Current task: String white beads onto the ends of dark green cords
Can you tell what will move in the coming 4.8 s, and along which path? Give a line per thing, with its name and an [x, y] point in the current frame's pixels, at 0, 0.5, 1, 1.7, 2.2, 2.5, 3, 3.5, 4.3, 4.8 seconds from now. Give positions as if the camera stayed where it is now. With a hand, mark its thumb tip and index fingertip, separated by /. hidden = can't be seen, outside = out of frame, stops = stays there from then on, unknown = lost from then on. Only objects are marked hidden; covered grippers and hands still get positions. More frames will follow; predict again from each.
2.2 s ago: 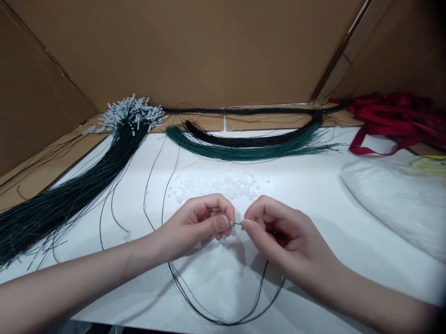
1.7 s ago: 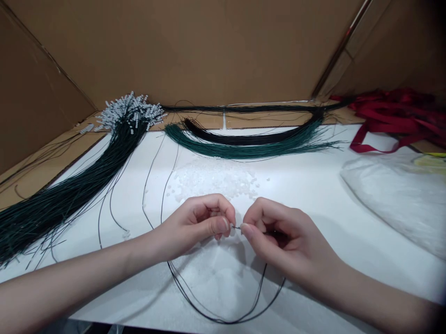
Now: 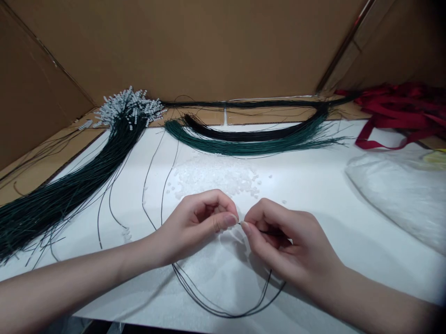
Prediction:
few dark green cords: [213, 312] [211, 312] [211, 310] [210, 309] [210, 309] [210, 309] [210, 312] [208, 313] [208, 303] [208, 299]
left hand: [239, 216]/[236, 221] [240, 214]/[238, 219] [240, 218]/[236, 224] [238, 220]/[238, 222] [238, 219]/[238, 222] [236, 219]/[238, 224] [238, 223]/[236, 223] [234, 217]/[231, 224] [231, 221]/[230, 231] [231, 224]/[227, 237]
right hand: [249, 227]/[256, 241] [246, 224]/[254, 239] [248, 223]/[253, 237] [246, 221]/[249, 236] [245, 224]/[248, 239] [246, 225]/[249, 240] [251, 221]/[258, 237] [245, 221]/[249, 234] [242, 224]/[238, 230] [248, 230]/[240, 235]

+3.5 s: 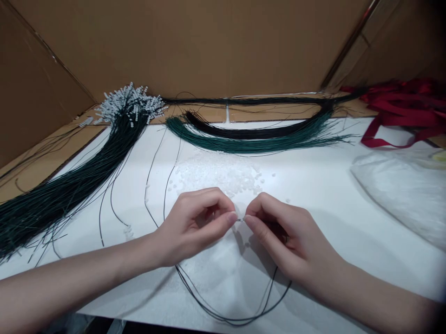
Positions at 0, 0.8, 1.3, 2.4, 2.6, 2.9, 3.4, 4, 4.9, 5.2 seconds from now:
few dark green cords: [213, 314] [212, 303] [212, 299] [214, 302] stops
small white bead: hidden hidden hidden hidden hidden [225, 200] [231, 221] [232, 225] [233, 226] [235, 227]
left hand: [238, 215]/[234, 223] [235, 220]/[234, 230] [235, 223]/[231, 236] [214, 196]/[220, 204] [210, 195]/[214, 195] [220, 198]/[222, 201] [234, 218]/[240, 210] [238, 232]/[242, 205] [238, 232]/[242, 209] [234, 227]/[243, 218]
right hand: [249, 219]/[254, 234] [247, 223]/[242, 229] [253, 229]/[244, 234] [247, 225]/[240, 233] [246, 227]/[242, 236] [246, 229]/[243, 238] [251, 224]/[250, 237] [250, 229]/[249, 243] stops

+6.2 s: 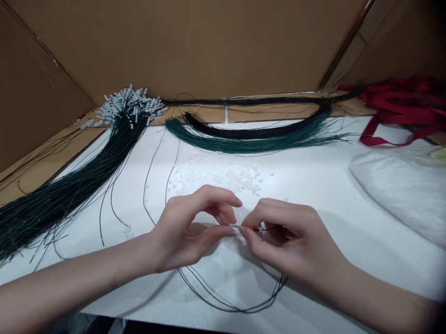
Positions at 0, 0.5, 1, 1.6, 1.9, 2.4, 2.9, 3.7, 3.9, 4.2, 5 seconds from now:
small white bead: [233, 225] [234, 226] [235, 226] [235, 226] [235, 226] [236, 227] [239, 222] [251, 224] [254, 225] hidden hidden
left hand: [234, 235]/[241, 205] [236, 231]/[237, 201] [232, 231]/[235, 200] [233, 230]/[234, 199] [235, 229]/[234, 200] [236, 227]/[236, 203] [240, 229]/[237, 198] [233, 223]/[234, 204] [232, 221]/[234, 202] [216, 195]/[221, 194] [217, 195]/[215, 199]
right hand: [250, 231]/[249, 244] [249, 228]/[246, 243] [248, 229]/[247, 244] [248, 229]/[245, 244] [249, 229]/[246, 244] [249, 230]/[246, 245] [247, 226]/[251, 239] [252, 228]/[248, 233] [248, 228]/[252, 238] [247, 226]/[238, 232] [244, 227]/[235, 233]

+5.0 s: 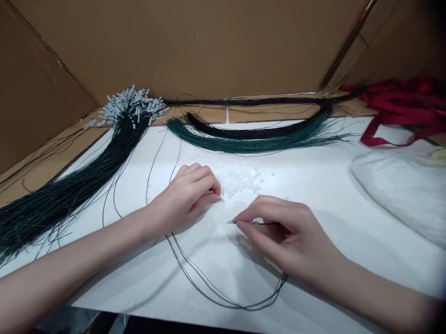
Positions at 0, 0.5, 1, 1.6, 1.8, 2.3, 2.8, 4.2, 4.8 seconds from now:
small white bead: [222, 197] [226, 204] [229, 217] [229, 216] [231, 217] [233, 219] [234, 219] stops
left hand: [218, 194]/[216, 198] [222, 201]/[230, 205] [232, 221]/[238, 212] [232, 210]/[234, 212] [232, 213]/[232, 214] [237, 224]/[237, 207] [236, 224]/[236, 210] [239, 223]/[240, 213] [240, 226]/[236, 219]
right hand: [245, 225]/[236, 231] [246, 223]/[241, 230] [246, 216]/[244, 226] [246, 218]/[241, 227] [248, 218]/[243, 229] [246, 221]/[243, 231] [247, 221]/[243, 231] [248, 223]/[243, 234] [248, 224]/[245, 235]

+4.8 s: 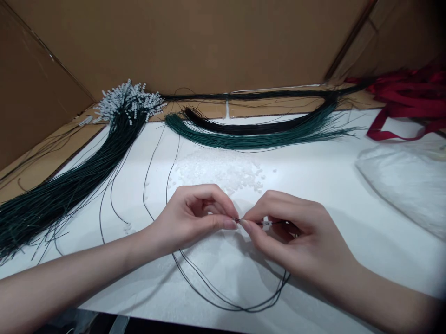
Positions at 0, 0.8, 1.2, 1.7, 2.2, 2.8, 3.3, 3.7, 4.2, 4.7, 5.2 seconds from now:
small white bead: [266, 223] [265, 223] [265, 223] [262, 221] [259, 219] [256, 222] [258, 224] [259, 227] [261, 225] [264, 220] [264, 222]
small white bead: [237, 222] [236, 219] [239, 220] [238, 219] [240, 219] [251, 222] [253, 223] [254, 226] [256, 224] [259, 219] [258, 221]
small white bead: hidden hidden hidden hidden hidden hidden hidden [223, 192] [231, 201] [231, 215] [232, 220]
left hand: [241, 226]/[236, 219] [240, 228]/[239, 200] [239, 227]/[241, 197] [240, 227]/[240, 196] [234, 221]/[242, 203] [231, 225]/[239, 205] [216, 197]/[224, 190] [220, 191]/[221, 192] [225, 204]/[233, 202] [238, 222]/[235, 214] [237, 229]/[238, 208]
right hand: [249, 224]/[246, 236] [249, 223]/[247, 237] [249, 225]/[245, 238] [253, 224]/[256, 233] [251, 222]/[254, 226] [254, 227]/[250, 233] [251, 224]/[248, 234] [249, 227]/[250, 239] [252, 224]/[252, 235] stops

